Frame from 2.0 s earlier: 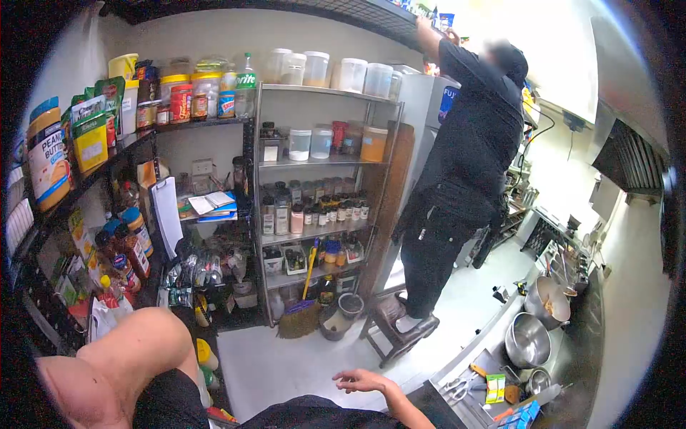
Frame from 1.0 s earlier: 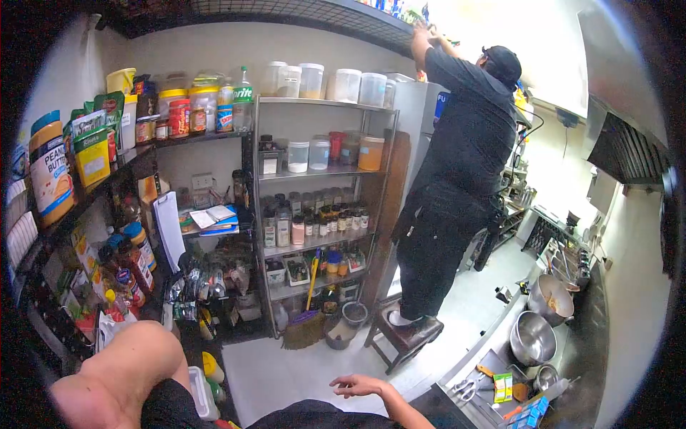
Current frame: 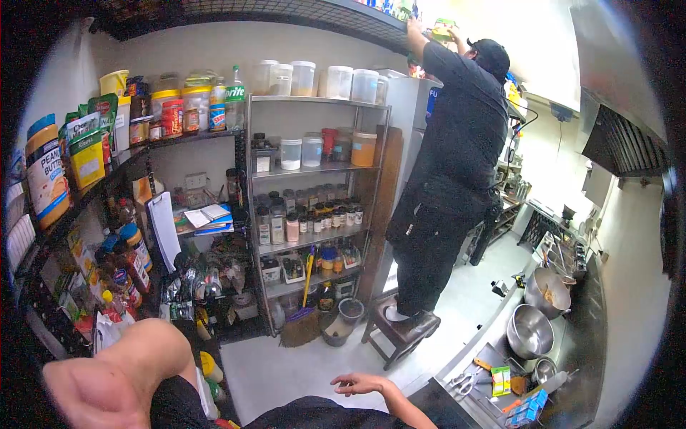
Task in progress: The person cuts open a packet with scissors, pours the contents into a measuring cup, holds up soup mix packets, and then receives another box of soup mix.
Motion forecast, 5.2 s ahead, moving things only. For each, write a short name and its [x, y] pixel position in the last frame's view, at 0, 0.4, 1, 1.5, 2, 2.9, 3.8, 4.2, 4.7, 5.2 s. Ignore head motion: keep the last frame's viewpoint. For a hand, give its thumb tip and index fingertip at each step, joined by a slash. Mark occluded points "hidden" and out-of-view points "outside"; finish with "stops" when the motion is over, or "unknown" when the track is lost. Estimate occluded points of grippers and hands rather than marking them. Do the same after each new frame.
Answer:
right hand: [336, 391]/[332, 385] [334, 395]/[329, 389] [333, 395]/[328, 389] [333, 395]/[328, 389] [335, 394]/[331, 388] [340, 395]/[336, 388] [340, 395]/[336, 388] [340, 392]/[336, 386] [448, 380]/[452, 379] [486, 371]/[491, 374]

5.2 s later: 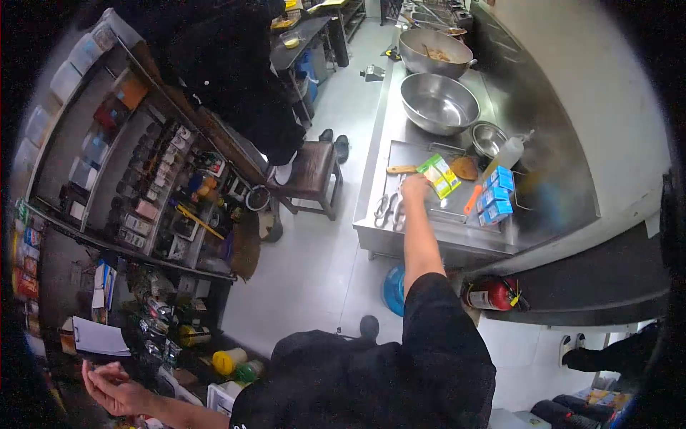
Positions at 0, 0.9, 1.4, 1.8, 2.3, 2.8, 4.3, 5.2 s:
wooden spatula: [429, 169] [409, 71] hidden hidden hidden hidden hidden hidden
left hand: [89, 375]/[80, 360] [87, 371]/[82, 359] [95, 411]/[87, 400] [99, 407]/[94, 397] [70, 363]/[67, 354] unknown
right hand: [411, 178]/[420, 177] [403, 78]/[411, 65] unknown

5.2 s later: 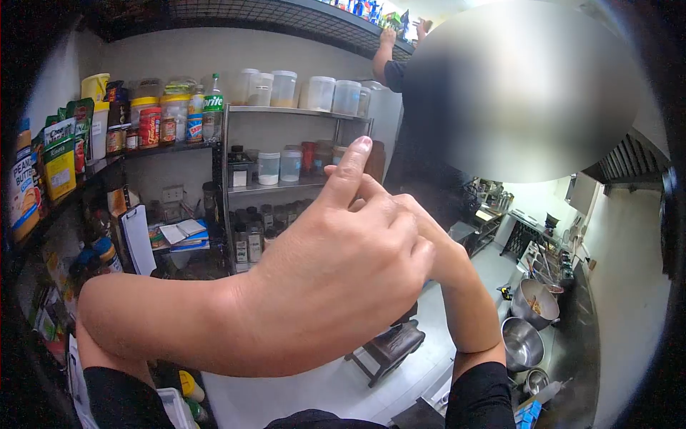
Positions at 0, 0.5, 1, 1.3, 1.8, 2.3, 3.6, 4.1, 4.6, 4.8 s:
left hand: [388, 279]/[389, 254] [413, 298]/[437, 276] [444, 351]/[464, 334] [463, 358]/[481, 342] [458, 382]/[458, 371] [459, 368]/[456, 341] [410, 349]/[404, 324] [367, 310]/[367, 290] [328, 259]/[350, 243] [317, 264]/[333, 255]
right hand: [357, 254]/[338, 166] [374, 284]/[380, 241] [391, 367]/[394, 342] [401, 374]/[404, 348] [391, 382]/[392, 340] [406, 341]/[418, 271] [355, 289]/[363, 224] [338, 214]/[358, 163] [292, 183]/[313, 142] [304, 184]/[316, 143]

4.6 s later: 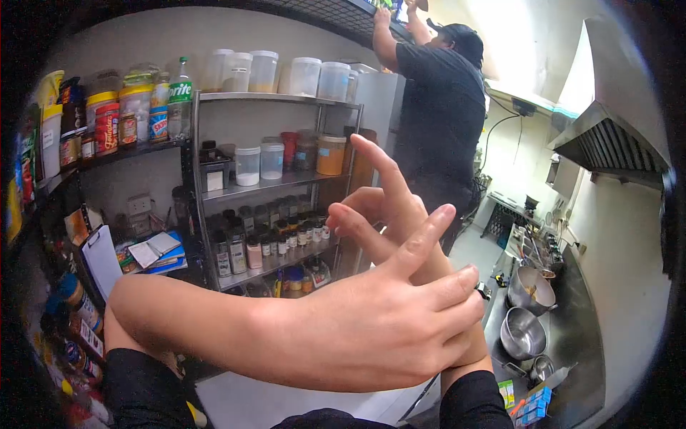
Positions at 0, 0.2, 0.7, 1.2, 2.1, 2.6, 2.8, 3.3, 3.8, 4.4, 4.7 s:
left hand: [432, 349]/[459, 319] [398, 346]/[418, 328] [425, 274]/[436, 259] [416, 240]/[425, 229] [420, 211]/[424, 206] stops
right hand: [337, 216]/[363, 143] [341, 208]/[358, 143] [371, 172]/[386, 120] [370, 156]/[380, 111] [383, 155]/[393, 115] [382, 155]/[392, 119] [381, 153]/[390, 119] [382, 154]/[390, 123] [383, 155]/[387, 126] stops

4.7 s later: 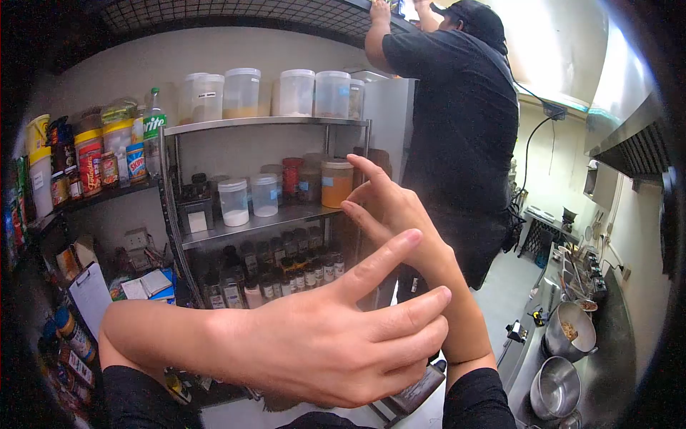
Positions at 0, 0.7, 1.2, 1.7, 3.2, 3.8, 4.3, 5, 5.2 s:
right hand: [349, 210]/[356, 158] [348, 214]/[354, 161] [345, 213]/[353, 162] [342, 213]/[349, 163] [327, 185]/[347, 128] [346, 141]/[370, 104] [366, 99]/[399, 87] [444, 98]/[448, 106] [438, 126]/[447, 126]

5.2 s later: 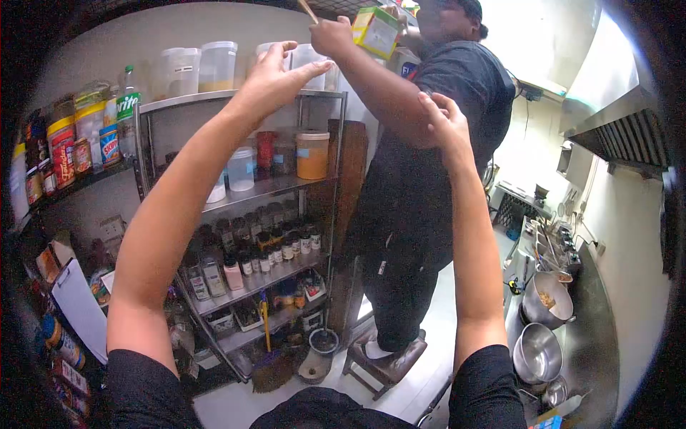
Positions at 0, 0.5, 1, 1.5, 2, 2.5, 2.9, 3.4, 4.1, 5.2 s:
green Knorr soup mix box: [375, 32] [375, 32] [375, 32] [374, 146] [367, 264] [359, 339] [327, 405] outside outside [389, 423]
white-handled scissors: hidden hidden hidden hidden [480, 427] [480, 427] [480, 427] [480, 427] [477, 425] outside
left hand: [325, 63]/[292, 45] [375, 85]/[342, 57] [381, 100]/[347, 64] [336, 108]/[332, 124] [368, 157]/[393, 155] [326, 328]/[338, 318] [300, 382]/[321, 380] [325, 415]/[339, 423] [393, 420]/[399, 416] [368, 408]/[371, 403]
right hand: [424, 96]/[430, 97] [407, 127]/[420, 115] [384, 131]/[405, 108] [432, 104]/[454, 85] [424, 233]/[449, 209] [392, 342]/[399, 320] [344, 400]/[354, 369] outside/[372, 424] [462, 426]/[467, 423] outside

